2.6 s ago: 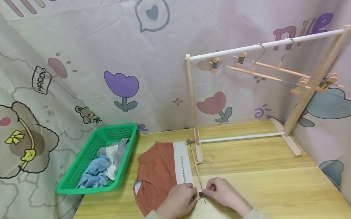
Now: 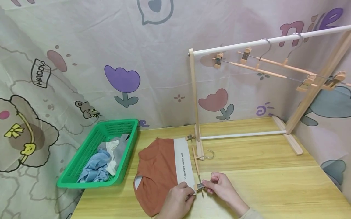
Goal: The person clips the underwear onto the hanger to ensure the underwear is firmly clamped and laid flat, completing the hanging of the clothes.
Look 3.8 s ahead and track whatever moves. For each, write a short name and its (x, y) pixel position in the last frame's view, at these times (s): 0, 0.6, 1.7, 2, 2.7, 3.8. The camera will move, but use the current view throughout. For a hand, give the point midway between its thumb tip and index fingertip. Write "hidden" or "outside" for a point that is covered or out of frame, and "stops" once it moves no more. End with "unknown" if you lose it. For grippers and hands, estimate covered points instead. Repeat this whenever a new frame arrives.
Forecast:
orange underwear with white waistband: (163, 170) (163, 170) (164, 172) (162, 168) (169, 177) (170, 178)
wooden clip hanger: (196, 160) (195, 160) (194, 166) stops
left hand: (192, 199) (192, 200) (192, 210) (188, 187) (182, 142) (179, 143)
right hand: (206, 185) (204, 187) (200, 198) (199, 178) (189, 147) (184, 142)

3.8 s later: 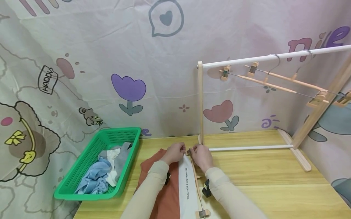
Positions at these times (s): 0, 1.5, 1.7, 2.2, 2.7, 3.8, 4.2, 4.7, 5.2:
left hand: (182, 153) (184, 152) (185, 154) (188, 155) (188, 152) (189, 148) (190, 148) (190, 149) (190, 151)
right hand: (188, 153) (193, 148) (194, 150) (197, 151) (197, 151) (198, 151) (196, 151) (194, 153) (197, 155)

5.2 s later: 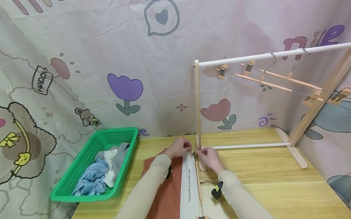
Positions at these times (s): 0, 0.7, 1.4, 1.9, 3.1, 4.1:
orange underwear with white waistband: (173, 189) (171, 192) (173, 193) (183, 192) (221, 181) (254, 144)
wooden clip hanger: (198, 182) (199, 183) (200, 180) (204, 169) (234, 153) (254, 117)
left hand: (188, 150) (193, 162) (192, 159) (192, 149) (209, 140) (199, 163)
right hand: (194, 154) (202, 193) (198, 199) (204, 186) (240, 175) (260, 133)

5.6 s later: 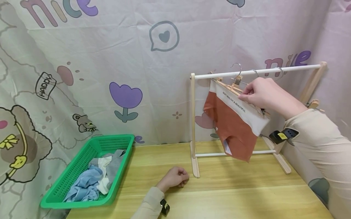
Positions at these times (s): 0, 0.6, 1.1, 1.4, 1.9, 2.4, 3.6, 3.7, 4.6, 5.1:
orange underwear with white waistband: (235, 122) (236, 125) (241, 124) stops
left hand: (185, 180) (186, 180) (186, 181) (186, 181) (186, 180) (181, 177) (117, 157) (113, 159) unknown
right hand: (239, 98) (238, 102) (246, 101) (246, 102) (243, 102) (245, 96) (161, 182) (159, 185) (155, 192) (157, 194)

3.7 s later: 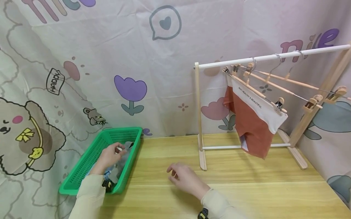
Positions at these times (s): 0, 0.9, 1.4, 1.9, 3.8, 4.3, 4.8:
gray underwear with white waistband: (121, 162) (121, 159) (121, 158) (122, 147) (172, 182) (175, 173) (175, 169)
right hand: (164, 178) (161, 185) (163, 186) (164, 187) (187, 177) (187, 171) (188, 178)

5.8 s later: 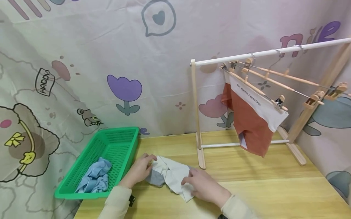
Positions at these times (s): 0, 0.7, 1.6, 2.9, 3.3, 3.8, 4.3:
gray underwear with white waistband: (172, 175) (172, 175) (186, 175) (186, 176) (185, 171) (170, 160) (144, 168)
left hand: (150, 165) (154, 161) (165, 160) (164, 163) (153, 150) (131, 133) unknown
right hand: (183, 192) (186, 189) (205, 169) (206, 172) (208, 166) (191, 173) (167, 184)

